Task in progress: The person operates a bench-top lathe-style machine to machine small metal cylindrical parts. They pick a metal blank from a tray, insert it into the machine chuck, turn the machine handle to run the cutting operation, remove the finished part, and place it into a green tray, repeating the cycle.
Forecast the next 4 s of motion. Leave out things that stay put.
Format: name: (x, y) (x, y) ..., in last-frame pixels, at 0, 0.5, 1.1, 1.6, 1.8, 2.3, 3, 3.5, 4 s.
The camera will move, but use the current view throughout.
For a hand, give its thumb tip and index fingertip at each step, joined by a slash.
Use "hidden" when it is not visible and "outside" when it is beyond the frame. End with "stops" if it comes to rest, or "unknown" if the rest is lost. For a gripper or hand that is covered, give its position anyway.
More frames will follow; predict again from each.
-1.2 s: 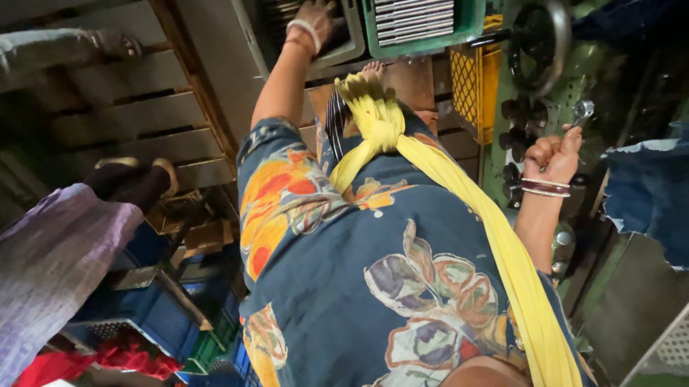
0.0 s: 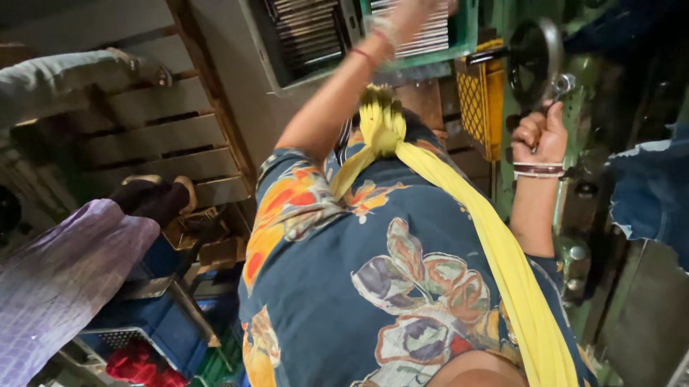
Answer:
small steel clamp (lathe dog): (563, 85) (576, 66) (575, 73) (558, 118) (564, 135) (584, 188) outside outside outside
cylindrical metal rod blank: hidden (562, 71) (561, 72) (576, 115) (583, 135) (603, 191) outside outside outside
right hand: (566, 101)/(551, 106) (584, 89)/(573, 88) (576, 95)/(566, 96) (559, 116)/(541, 133) (518, 146)/(512, 159) (515, 177)/(504, 180) outside outside outside

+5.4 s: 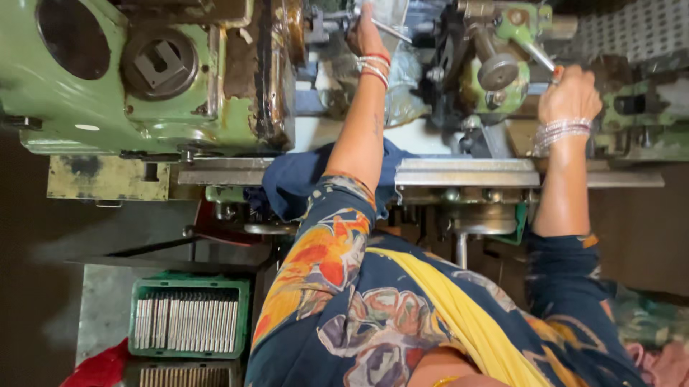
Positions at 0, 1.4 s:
left hand: outside (372, 1)/(374, 13)
right hand: (565, 75)/(572, 70) (645, 80)/(645, 71)

